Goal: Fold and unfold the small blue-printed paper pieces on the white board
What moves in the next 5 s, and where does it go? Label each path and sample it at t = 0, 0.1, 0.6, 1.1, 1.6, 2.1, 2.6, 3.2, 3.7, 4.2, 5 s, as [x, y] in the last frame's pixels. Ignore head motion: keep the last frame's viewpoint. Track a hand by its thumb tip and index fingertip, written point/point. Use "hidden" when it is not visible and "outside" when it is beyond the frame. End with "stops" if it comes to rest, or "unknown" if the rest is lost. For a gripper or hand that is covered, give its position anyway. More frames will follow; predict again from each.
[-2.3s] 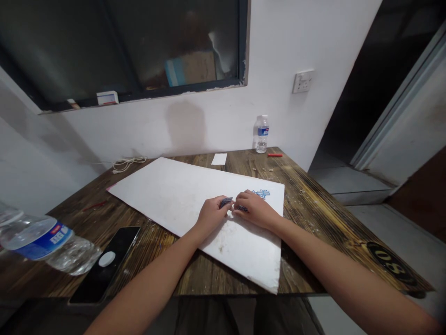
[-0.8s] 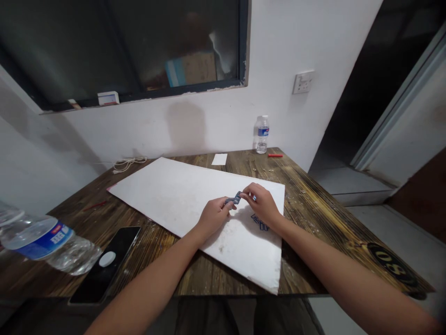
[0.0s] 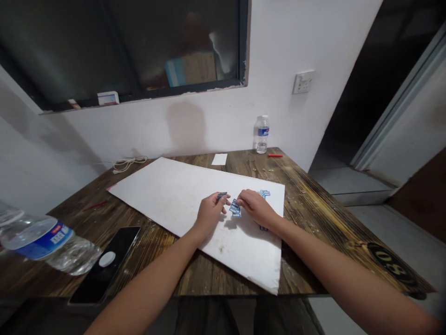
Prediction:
stack of blue-printed paper slips: [221, 196] [221, 196] [223, 197] [229, 205] [229, 203] [224, 198] stops
small pile of blue-printed paper slips: [236, 209] [235, 209] [235, 211] [235, 213] [234, 215] [234, 214] [237, 214] [238, 215] hidden hidden [238, 220]
left hand: [226, 196]/[229, 197] [226, 196]/[229, 197] [229, 197]/[231, 200] [234, 208]/[235, 213] [233, 206]/[236, 210] [230, 199]/[230, 203] [230, 199]/[230, 202] [230, 199]/[231, 203] [231, 199]/[231, 206] stops
right hand: [237, 199]/[240, 206] [236, 200]/[239, 206] [232, 207]/[238, 211] [234, 206]/[236, 204] [236, 201]/[238, 203] [234, 225]/[231, 214] [234, 225]/[233, 216] [234, 222]/[237, 215] [235, 214]/[237, 216] [234, 217]/[235, 219] [233, 217]/[232, 214]

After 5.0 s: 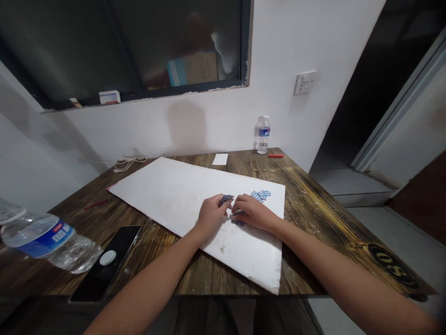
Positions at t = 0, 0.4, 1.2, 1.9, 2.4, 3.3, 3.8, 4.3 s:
stack of blue-printed paper slips: [226, 199] [229, 205] [230, 200] [227, 200] [223, 197] [228, 199] [224, 196] [230, 209]
left hand: [231, 200]/[231, 207] [234, 207]/[234, 213] [234, 201]/[234, 208] [235, 202]/[230, 208] [231, 197]/[227, 204] [232, 199]/[231, 206] [231, 197]/[232, 200] [235, 211]/[234, 218]
right hand: [234, 217]/[233, 214] [236, 203]/[238, 202] [241, 197]/[243, 201] [243, 195]/[244, 199] [242, 206]/[243, 211] [244, 201]/[244, 205] [238, 201]/[246, 209] [235, 208]/[238, 208]

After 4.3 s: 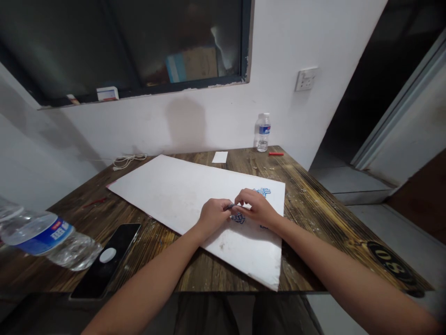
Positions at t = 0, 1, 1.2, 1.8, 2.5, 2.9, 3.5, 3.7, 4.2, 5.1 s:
stack of blue-printed paper slips: [229, 207] [232, 198] [232, 198] [232, 198] [232, 197] [232, 197] [231, 197] [231, 197] [225, 193] [227, 195]
left hand: [235, 209]/[234, 216] [235, 199]/[235, 204] [232, 197]/[235, 202] [235, 201]/[234, 204] [233, 197]/[235, 201] [231, 197]/[233, 201] [231, 197]/[232, 202] [232, 198]/[233, 202] [228, 194]/[228, 198] [230, 197]/[229, 200]
right hand: [234, 205]/[237, 206] [237, 198]/[241, 202] [238, 196]/[242, 200] [236, 201]/[238, 202] [238, 199]/[238, 201] [238, 198]/[238, 200] [238, 199]/[239, 201] [238, 198]/[239, 201] [238, 199]/[239, 200] [235, 201]/[237, 202]

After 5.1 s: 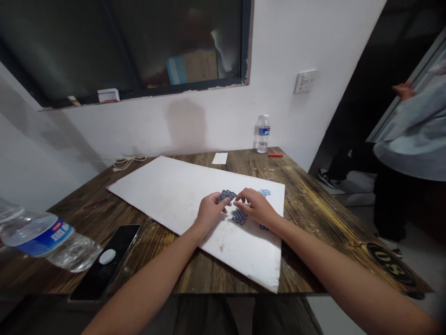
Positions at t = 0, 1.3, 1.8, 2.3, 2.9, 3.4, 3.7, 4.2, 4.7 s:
stack of blue-printed paper slips: [226, 196] [235, 200] [234, 197] [237, 193] [237, 194] [234, 195] [232, 204] stops
small pile of blue-printed paper slips: [239, 216] [239, 216] [239, 216] [237, 214] [235, 213] [230, 206] [229, 206] [229, 205] [232, 206]
left hand: [230, 198]/[229, 202] [233, 205]/[237, 209] [232, 205]/[233, 201] [237, 216]/[241, 214] [237, 216]/[240, 213] [227, 199]/[227, 209] [227, 197]/[230, 203] [227, 196]/[228, 202] [232, 198]/[233, 206]
right hand: [235, 202]/[237, 203] [236, 202]/[233, 196] [239, 196]/[238, 198] [241, 193]/[240, 195] [240, 193]/[240, 196] [239, 196]/[238, 197] [236, 204]/[232, 205] [235, 204]/[233, 205] [235, 200]/[237, 203]

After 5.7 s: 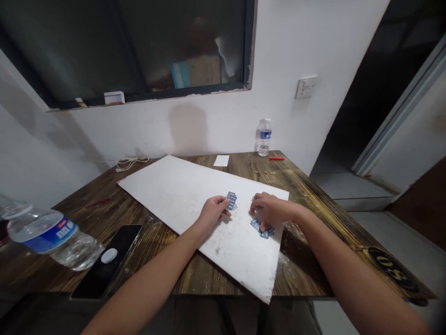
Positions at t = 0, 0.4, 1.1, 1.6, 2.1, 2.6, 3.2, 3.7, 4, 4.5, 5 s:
pile of blue-printed paper slips: [262, 228] [262, 228] [255, 221] [242, 209] [246, 199] [237, 202] hidden hidden hidden hidden hidden
loose heap of blue-printed paper slips: [269, 197] [269, 197] [269, 197] [269, 197] [269, 197] [269, 197] [269, 197] [259, 197] [258, 198] [258, 198] [258, 194]
right hand: [261, 229]/[252, 216] [264, 233]/[256, 222] [251, 225]/[251, 218] [241, 209]/[243, 207] [243, 201]/[244, 200] [239, 206]/[239, 209] [237, 211]/[235, 207] [253, 200]/[257, 192] [257, 205]/[261, 199] [262, 201]/[262, 201] [263, 197]/[256, 197]

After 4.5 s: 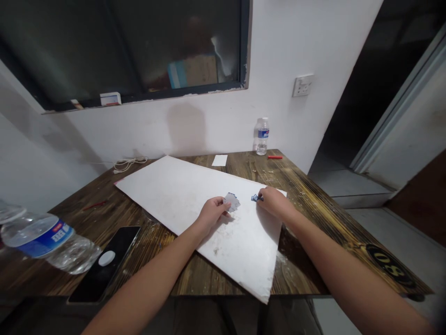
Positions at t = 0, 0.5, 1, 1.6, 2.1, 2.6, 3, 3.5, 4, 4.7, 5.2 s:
loose heap of blue-printed paper slips: [256, 197] [256, 193] [247, 193] [243, 198] [246, 198] [247, 191] [236, 204] hidden hidden hidden hidden
left hand: [232, 203]/[231, 207] [232, 203]/[231, 206] [233, 203]/[232, 206] [238, 205]/[234, 210] [237, 207]/[235, 211] [235, 205]/[234, 210] [236, 205]/[234, 210] [229, 195]/[232, 207] [234, 200]/[233, 204] stops
right hand: [260, 200]/[260, 201] [261, 196]/[255, 196] [246, 191]/[247, 190] [238, 201]/[245, 198] [236, 208]/[243, 202] [243, 193]/[242, 189] [235, 207]/[236, 208] [234, 211]/[229, 204] [241, 197]/[238, 189] [248, 204]/[242, 204] [251, 203]/[242, 202]

